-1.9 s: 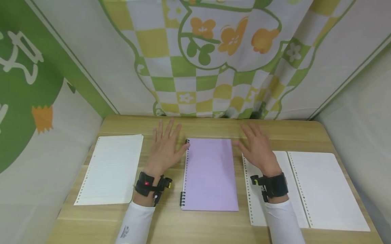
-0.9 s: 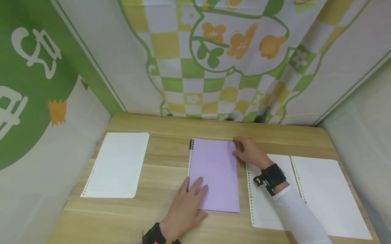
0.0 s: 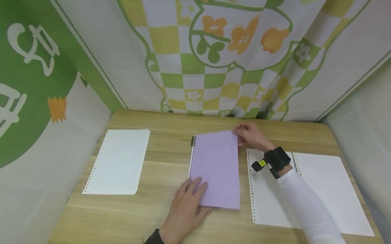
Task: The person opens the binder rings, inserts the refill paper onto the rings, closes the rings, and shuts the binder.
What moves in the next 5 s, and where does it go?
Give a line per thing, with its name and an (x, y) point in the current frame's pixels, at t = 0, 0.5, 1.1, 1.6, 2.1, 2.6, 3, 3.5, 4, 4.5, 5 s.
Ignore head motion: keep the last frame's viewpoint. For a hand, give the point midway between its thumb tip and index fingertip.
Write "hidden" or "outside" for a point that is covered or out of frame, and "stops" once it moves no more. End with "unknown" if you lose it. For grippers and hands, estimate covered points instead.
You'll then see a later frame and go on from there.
purple ring binder: (215, 170) (213, 168) (206, 172) (195, 172) (191, 172) (191, 172) stops
left hand: (203, 194) (195, 190) (185, 188) (167, 186) (141, 182) (139, 188) (139, 191) (142, 187) (181, 148) (193, 139) (192, 139)
right hand: (227, 132) (226, 127) (207, 167) (209, 170) (212, 171) unknown

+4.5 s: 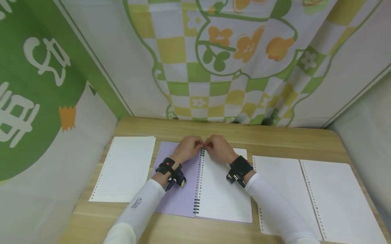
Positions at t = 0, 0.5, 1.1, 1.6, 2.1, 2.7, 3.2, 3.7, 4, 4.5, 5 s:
left hand: (198, 145) (197, 145) (197, 145) (196, 150) (195, 156) (196, 156) (194, 155) (192, 156) (191, 169) (191, 196) (191, 197)
right hand: (200, 146) (199, 146) (199, 146) (200, 152) (199, 155) (199, 155) (201, 155) (202, 156) (200, 168) (194, 196) (196, 198)

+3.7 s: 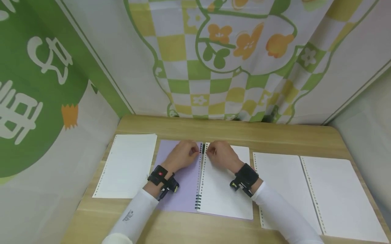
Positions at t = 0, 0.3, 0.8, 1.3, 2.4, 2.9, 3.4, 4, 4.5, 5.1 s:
left hand: (193, 154) (192, 166) (192, 193) (192, 194) (193, 208) (191, 207) (192, 207) (190, 206) stops
right hand: (203, 153) (201, 166) (195, 193) (197, 195) (194, 207) (195, 207) (196, 207) (197, 207) (198, 207) (203, 199)

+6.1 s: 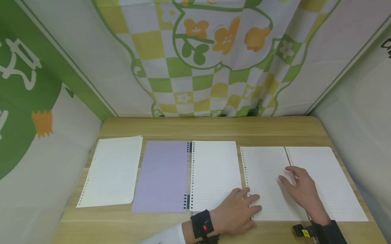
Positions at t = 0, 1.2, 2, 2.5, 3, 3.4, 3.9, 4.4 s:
white lined refill sheet: (270, 182) (270, 180) (271, 179) (271, 178) (264, 174) (253, 168) (221, 171) (216, 173)
left hand: (252, 213) (249, 210) (249, 205) (238, 179) (234, 174) (224, 185) (196, 192) (190, 190)
right hand: (275, 171) (282, 170) (284, 171) (282, 172) (275, 165) (265, 160) (237, 161) (233, 164)

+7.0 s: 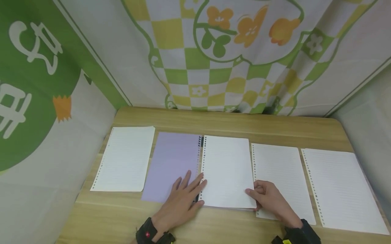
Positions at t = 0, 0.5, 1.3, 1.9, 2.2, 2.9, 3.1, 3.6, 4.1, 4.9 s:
left hand: (199, 188) (198, 188) (197, 187) (198, 205) (199, 209) unknown
right hand: (241, 191) (241, 191) (242, 188) (242, 190) (242, 189) (243, 189) (246, 187) (285, 178) (292, 181) (301, 183)

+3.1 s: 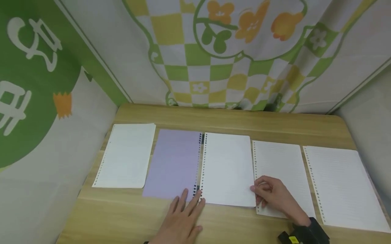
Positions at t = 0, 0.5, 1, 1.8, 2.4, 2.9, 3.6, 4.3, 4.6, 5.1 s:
white lined refill sheet: (283, 179) (283, 179) (283, 179) (289, 180) (264, 169) (236, 165) (229, 166) stops
left hand: (199, 209) (242, 204) (256, 211) (254, 199) (228, 167) (201, 150) (203, 146) (202, 161) (200, 176) (201, 185)
right hand: (246, 185) (286, 176) (294, 179) (302, 180) (277, 173) (250, 168) (243, 169) stops

